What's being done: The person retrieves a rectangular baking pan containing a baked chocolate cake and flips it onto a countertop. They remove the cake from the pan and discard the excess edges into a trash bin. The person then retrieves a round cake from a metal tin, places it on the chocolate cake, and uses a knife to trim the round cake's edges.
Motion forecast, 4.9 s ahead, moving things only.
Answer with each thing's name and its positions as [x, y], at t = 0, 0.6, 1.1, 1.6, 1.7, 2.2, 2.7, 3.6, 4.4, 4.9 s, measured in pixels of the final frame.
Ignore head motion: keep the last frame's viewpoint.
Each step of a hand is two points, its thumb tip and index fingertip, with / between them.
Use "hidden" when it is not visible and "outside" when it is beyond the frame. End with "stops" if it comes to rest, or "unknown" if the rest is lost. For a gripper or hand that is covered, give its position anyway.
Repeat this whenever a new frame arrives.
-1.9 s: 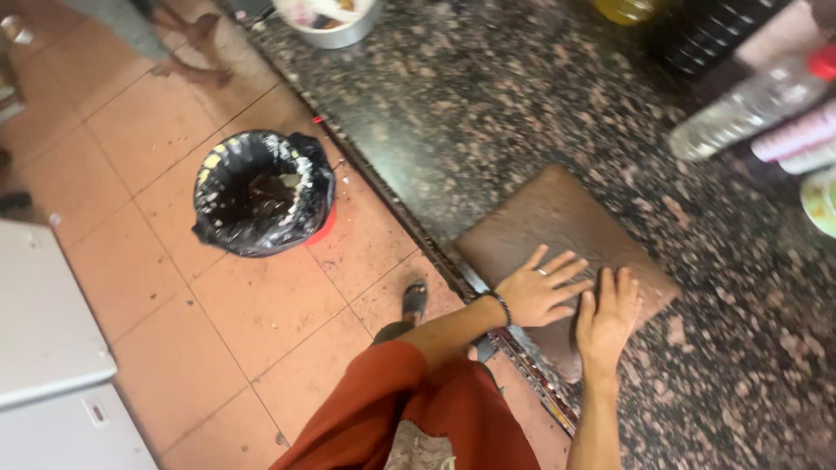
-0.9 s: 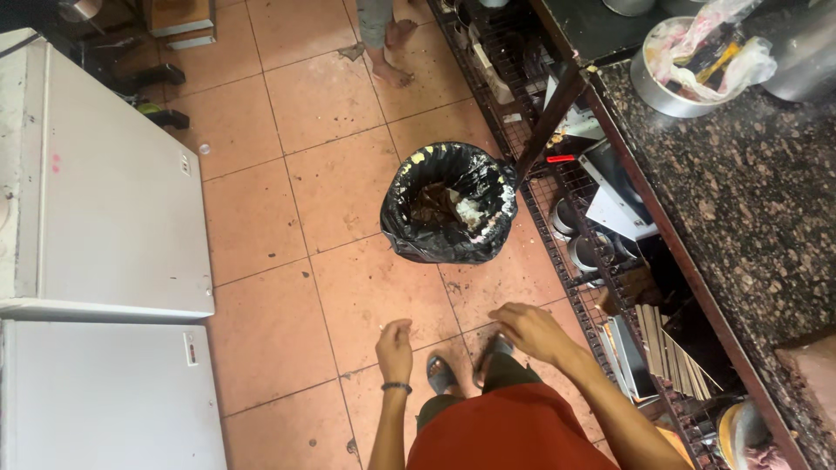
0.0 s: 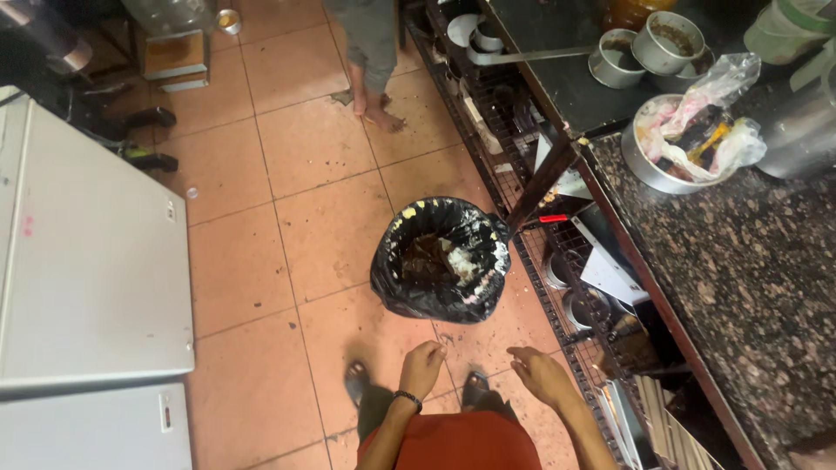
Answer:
left hand: [444, 349]/[441, 352] [249, 283]/[254, 284] [231, 264]/[236, 263] [273, 179]/[278, 177] [281, 164]/[287, 162] [301, 134]/[308, 133] [295, 118]/[300, 118] stops
right hand: [515, 364]/[511, 352] [326, 290]/[328, 280] [306, 237]/[311, 229] [349, 175]/[355, 171] [356, 166]/[362, 163] [364, 149]/[371, 148] [346, 129]/[355, 126] [339, 141]/[348, 140] stops

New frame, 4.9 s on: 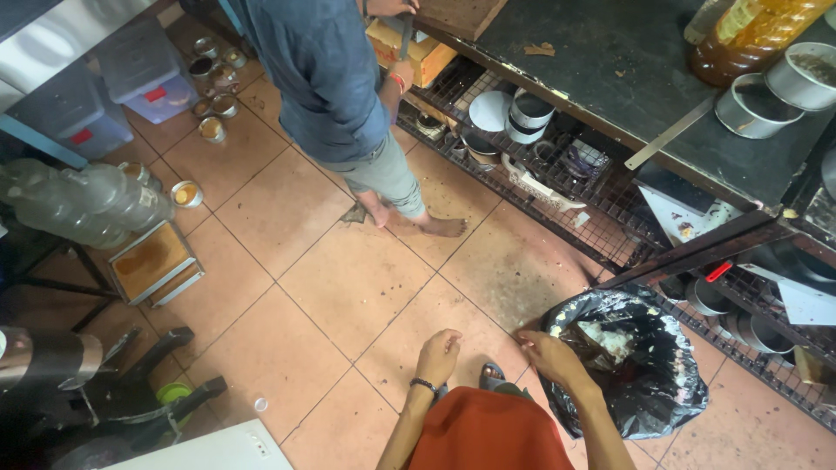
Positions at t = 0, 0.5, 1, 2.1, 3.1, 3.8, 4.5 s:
left hand: [458, 341]/[459, 334] [460, 342]/[462, 336] [460, 339]/[461, 334] [515, 333]/[516, 326] [498, 297]/[518, 301] [496, 297]/[518, 300] [485, 298]/[505, 299]
right hand: [525, 347]/[522, 335] [529, 350]/[528, 336] [528, 349]/[525, 334] [586, 359]/[581, 348] [635, 329]/[604, 302] [597, 240]/[573, 232] [580, 275]/[557, 270]

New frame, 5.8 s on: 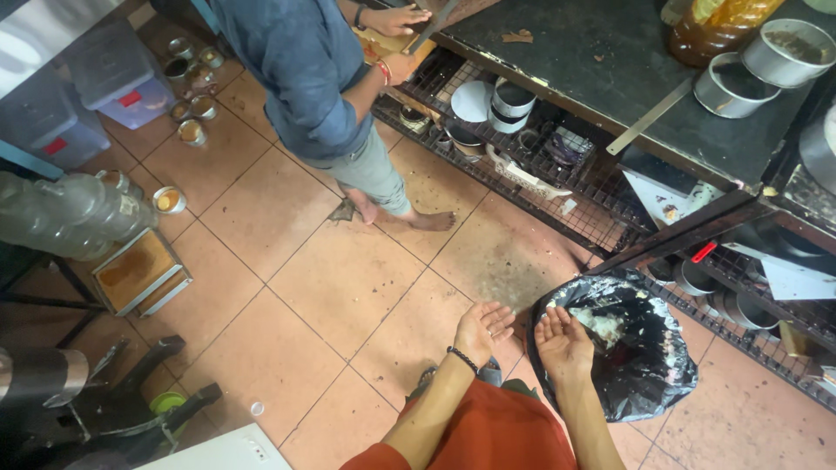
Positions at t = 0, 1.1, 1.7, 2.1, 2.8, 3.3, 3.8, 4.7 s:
left hand: [480, 303]/[496, 305] [476, 302]/[495, 303] [476, 303]/[493, 305] [478, 303]/[494, 305] [479, 304]/[496, 305] [478, 303]/[495, 305] [477, 303]/[494, 304] [597, 353]/[611, 335]
right hand: [576, 317]/[561, 310] [576, 319]/[563, 314] [577, 322]/[565, 316] [577, 322]/[567, 318] [577, 326]/[567, 321] [573, 326]/[564, 323] [573, 327]/[564, 323] [624, 344]/[615, 334]

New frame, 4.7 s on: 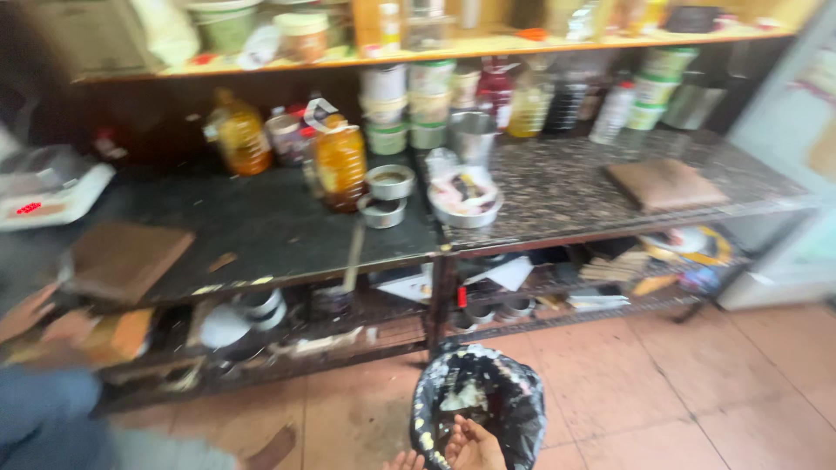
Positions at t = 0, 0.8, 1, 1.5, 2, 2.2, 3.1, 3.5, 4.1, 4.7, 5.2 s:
left hand: [446, 449]/[438, 427] [426, 410]/[456, 409] [407, 424]/[440, 410] [397, 458]/[416, 452] outside outside outside outside outside outside outside
right hand: [466, 414]/[454, 414] [491, 426]/[481, 424] [490, 422]/[481, 420] [488, 430]/[481, 428] [469, 437]/[461, 437] [456, 438]/[448, 439] [423, 445]/[415, 449] [437, 463]/[433, 463] outside outside outside

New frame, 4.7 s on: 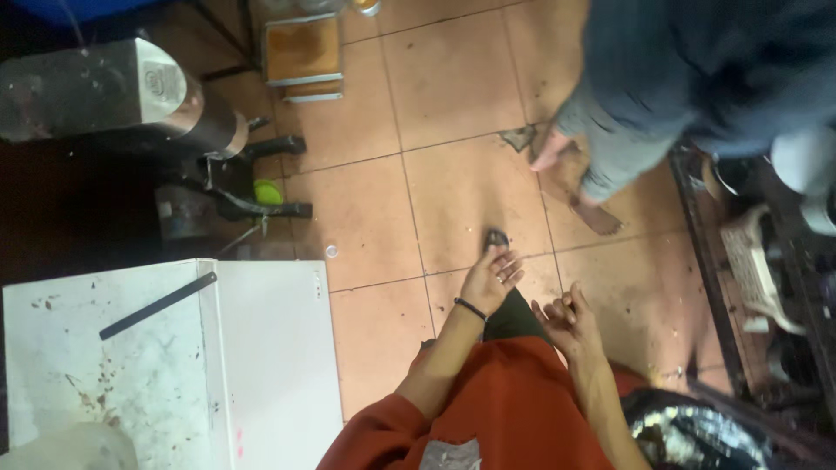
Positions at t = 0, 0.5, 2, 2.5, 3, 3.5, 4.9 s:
left hand: [492, 247]/[503, 250] [420, 55]/[428, 54] outside outside outside outside outside
right hand: [575, 284]/[571, 300] [513, 26]/[510, 24] outside outside outside outside outside

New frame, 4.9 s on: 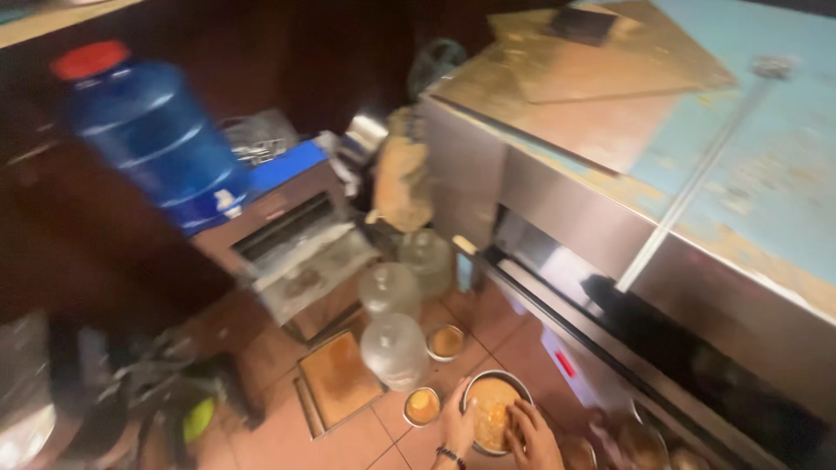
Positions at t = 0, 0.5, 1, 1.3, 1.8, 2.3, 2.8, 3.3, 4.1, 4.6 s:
round metal tin with golden cake: [495, 411] [420, 442] outside outside outside outside outside hidden hidden hidden
left hand: [474, 398]/[468, 377] [399, 442]/[385, 425] outside outside outside outside outside outside unknown
right hand: [508, 429]/[510, 405] [437, 421]/[426, 399] [310, 447]/[303, 423] outside outside outside outside outside unknown

